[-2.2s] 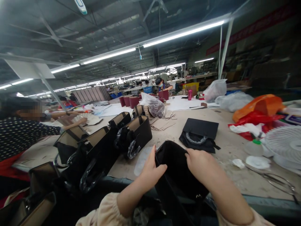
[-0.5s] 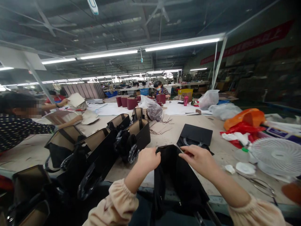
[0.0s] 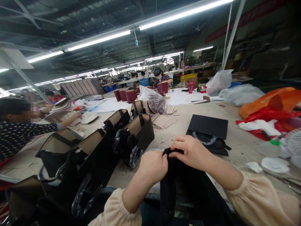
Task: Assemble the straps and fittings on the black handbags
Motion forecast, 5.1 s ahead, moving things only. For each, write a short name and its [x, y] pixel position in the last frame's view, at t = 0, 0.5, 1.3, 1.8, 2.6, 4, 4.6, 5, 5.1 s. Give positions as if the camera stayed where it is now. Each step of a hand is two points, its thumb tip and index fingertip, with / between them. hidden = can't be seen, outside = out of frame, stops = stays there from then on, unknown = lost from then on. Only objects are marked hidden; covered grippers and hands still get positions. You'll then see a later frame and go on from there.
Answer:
black handbag with black lining: [188, 190] [189, 192] [193, 190] [194, 188] [194, 186] [198, 186] [197, 187] [200, 188] [201, 188]
left hand: [165, 155]/[162, 159] [168, 154]/[164, 159] [174, 151]/[171, 152] [174, 149]/[168, 152] [173, 148]/[167, 151] [178, 146]/[173, 149] [182, 147]/[181, 147] stops
right hand: [171, 154]/[173, 151] [173, 149]/[177, 150] [179, 147]/[180, 146] [192, 151]/[188, 142] [190, 147]/[191, 149] [189, 149]/[190, 144] [187, 146]/[191, 149] [191, 144]/[186, 141] [189, 144]/[185, 143]

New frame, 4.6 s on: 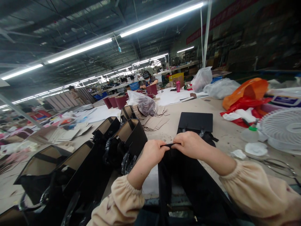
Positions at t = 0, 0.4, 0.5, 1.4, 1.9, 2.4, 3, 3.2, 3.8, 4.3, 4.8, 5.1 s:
black handbag with black lining: [186, 185] [188, 186] [189, 186] [187, 185] [188, 185] [183, 174] [180, 175] [180, 174] [178, 171] [184, 177] [182, 175] [186, 176]
left hand: [169, 148]/[168, 147] [170, 148]/[169, 147] [170, 147]/[170, 148] [170, 147]/[169, 149] [170, 147]/[169, 149] [171, 147]/[169, 148] [168, 147]/[168, 148] [170, 147]/[168, 148] [170, 147]/[169, 147] [170, 147]/[169, 148] [174, 143]/[175, 150] [170, 144]/[174, 141]
right hand: [173, 145]/[177, 148] [176, 143]/[171, 141] [174, 144]/[171, 143] [175, 144]/[170, 145] [175, 145]/[169, 144] [173, 143]/[172, 146] [167, 145]/[168, 143] [168, 144]/[169, 148] [170, 146]/[169, 147] [180, 140]/[179, 141] [184, 147]/[175, 139] [189, 146]/[178, 140]

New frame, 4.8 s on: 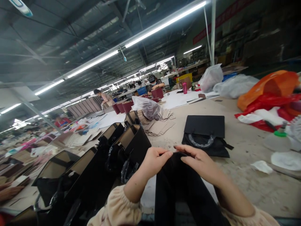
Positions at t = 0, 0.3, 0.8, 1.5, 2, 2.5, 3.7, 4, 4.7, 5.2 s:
left hand: [172, 153]/[173, 160] [167, 154]/[172, 150] [167, 155]/[173, 155] [168, 156]/[172, 158] [169, 157]/[173, 158] [167, 158]/[172, 160] [165, 156]/[167, 156] [168, 158]/[169, 159] [157, 149]/[157, 153] [168, 158]/[170, 157]

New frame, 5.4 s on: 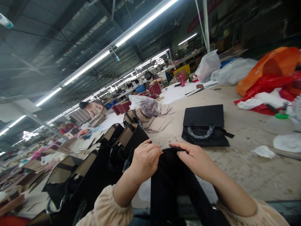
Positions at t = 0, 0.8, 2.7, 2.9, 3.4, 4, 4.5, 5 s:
black handbag with black lining: [176, 188] [176, 188] [179, 167] [179, 187] [181, 199] [159, 186] [151, 193] [153, 192]
left hand: [160, 152]/[164, 154] [149, 148]/[154, 148] [179, 153]/[182, 148] [176, 150]/[175, 151] [182, 153]/[185, 153] [140, 152]/[140, 154] [138, 155]/[137, 157] [139, 157]/[139, 158]

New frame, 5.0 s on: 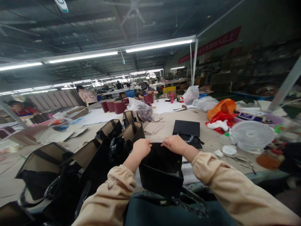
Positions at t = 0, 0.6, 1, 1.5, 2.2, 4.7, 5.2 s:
black handbag with black lining: [161, 169] [160, 171] [165, 171] [165, 167] [166, 161] hidden hidden
left hand: [151, 145]/[149, 147] [149, 146]/[148, 147] [149, 166]/[153, 159] [148, 160]/[146, 161] [162, 167]/[160, 167] unknown
right hand: [162, 145]/[166, 145] [173, 143]/[175, 145] [166, 152]/[164, 147] [172, 172]/[174, 173] [207, 173]/[200, 171] unknown

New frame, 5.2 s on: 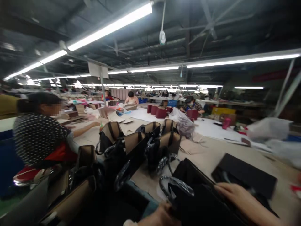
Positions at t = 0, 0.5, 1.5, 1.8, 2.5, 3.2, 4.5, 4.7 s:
black handbag with tan interior: hidden [220, 216] [208, 195] [211, 194] [246, 215] [270, 221] [272, 219] [274, 221]

